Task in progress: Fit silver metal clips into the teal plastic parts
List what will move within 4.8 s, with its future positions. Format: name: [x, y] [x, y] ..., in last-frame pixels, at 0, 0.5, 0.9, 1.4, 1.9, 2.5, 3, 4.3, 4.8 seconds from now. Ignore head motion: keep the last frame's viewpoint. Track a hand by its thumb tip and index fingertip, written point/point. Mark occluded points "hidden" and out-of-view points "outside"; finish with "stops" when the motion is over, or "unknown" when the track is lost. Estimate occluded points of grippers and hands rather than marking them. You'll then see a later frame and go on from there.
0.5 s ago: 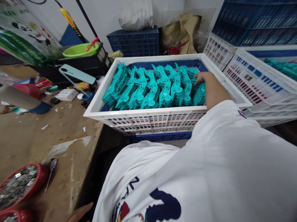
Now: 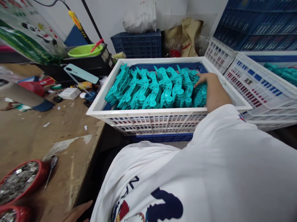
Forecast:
curved teal plastic part: hidden hidden outside outside outside outside outside [55, 194] [55, 190]
right hand: [191, 82]/[195, 78] [177, 57]/[174, 56] [84, 155]/[93, 145] [29, 182]/[36, 180] [36, 171]/[38, 173] [26, 171]/[34, 173] [22, 175]/[28, 178] [64, 168]/[63, 164] [41, 178]/[50, 175]

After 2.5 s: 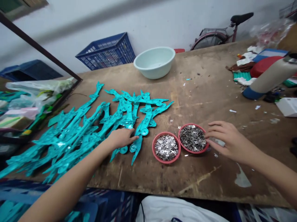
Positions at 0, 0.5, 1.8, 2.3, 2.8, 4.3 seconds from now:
curved teal plastic part: [142, 100] [146, 104] [192, 170] [194, 165] [191, 162] [186, 173]
wide teal plastic part: [127, 125] hidden [135, 133] stops
left hand: [138, 135]/[133, 134] [145, 106]/[147, 101] [179, 189]/[185, 184] [182, 191]/[192, 183] [182, 203]/[191, 175] [179, 177]/[182, 167]
right hand: [208, 138]/[204, 140] [208, 143]/[204, 147] [203, 148]/[205, 144] [194, 135]/[193, 134] [200, 135]/[198, 131] [203, 134]/[198, 129]

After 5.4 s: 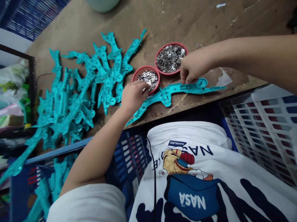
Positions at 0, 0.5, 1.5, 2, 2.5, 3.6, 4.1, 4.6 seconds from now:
curved teal plastic part: [166, 94] [166, 95] [166, 93] [166, 93] [165, 95] [163, 96] [160, 97] [159, 97]
thin metal tool: [174, 80] [174, 80] [174, 80] [174, 80] [174, 80] [174, 80] [176, 83] [170, 89]
left hand: [145, 90]/[149, 90] [151, 89]/[157, 91] [164, 103]/[167, 104] [163, 104]/[166, 107] [162, 100]/[165, 102] [167, 106]/[166, 100] [159, 106]/[162, 100] [158, 101]/[159, 99]
right hand: [185, 84]/[184, 85] [184, 82]/[184, 85] [184, 82]/[184, 86] [185, 88]/[185, 88] [170, 92]/[162, 92] [177, 76]/[174, 79] [180, 82]/[176, 83] [176, 85]/[175, 86]

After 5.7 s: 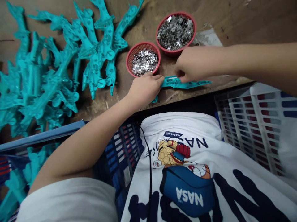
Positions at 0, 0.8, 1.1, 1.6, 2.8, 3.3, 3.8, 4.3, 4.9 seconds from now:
curved teal plastic part: [157, 85] [159, 83] [159, 82] [157, 85] hidden outside stops
curved teal plastic part: [106, 40] [106, 40] [106, 40] [106, 40] [105, 38] outside [83, 95] [163, 85] [155, 84]
thin metal tool: [173, 77] [170, 60] [169, 59] hidden [180, 65] stops
left hand: [156, 86]/[163, 83] [158, 85]/[165, 81] [157, 85]/[164, 81] [156, 86]/[163, 82] [110, 63]/[99, 56] [56, 10]/[54, 11] [188, 136]/[191, 127] [161, 103]/[175, 94] [166, 104]/[174, 90]
right hand: [181, 76]/[183, 77] [173, 68]/[166, 66] [174, 67]/[167, 67] [184, 59]/[182, 62] unknown

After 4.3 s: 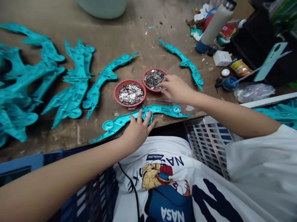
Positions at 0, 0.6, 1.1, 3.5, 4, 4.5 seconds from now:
curved teal plastic part: [146, 113] [140, 113] [178, 137] [147, 113] [146, 112] [151, 117]
left hand: [143, 129]/[155, 121] [148, 130]/[155, 118] [254, 174]/[228, 161] [133, 107]/[131, 101] [129, 99]/[131, 98] [156, 106]/[143, 99]
right hand: [162, 92]/[157, 88] [161, 78]/[161, 77] unknown

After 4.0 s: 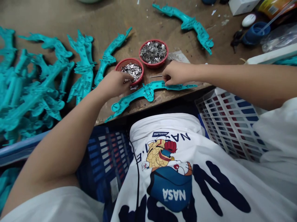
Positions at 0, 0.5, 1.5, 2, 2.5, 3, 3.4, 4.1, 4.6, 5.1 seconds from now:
thin metal tool: [159, 76] [159, 76] [159, 76] [159, 76] [159, 76] [161, 76] [160, 79] [162, 84] [163, 85] [164, 86]
left hand: [129, 79]/[132, 80] [150, 76]/[137, 73] [157, 108]/[159, 92] [155, 109]/[160, 93] [154, 109]/[160, 93] [152, 101]/[154, 90] [150, 97]/[152, 91] [154, 100]/[159, 91] [155, 98]/[161, 94] [152, 100]/[159, 95]
right hand: [166, 85]/[166, 85] [152, 73]/[142, 72] [164, 80]/[161, 83] [163, 85]/[162, 88] [160, 89]/[163, 90] [171, 74]/[168, 74] [169, 79]/[167, 77] [168, 81]/[170, 81] [167, 84]/[170, 81] [169, 87]/[170, 84]

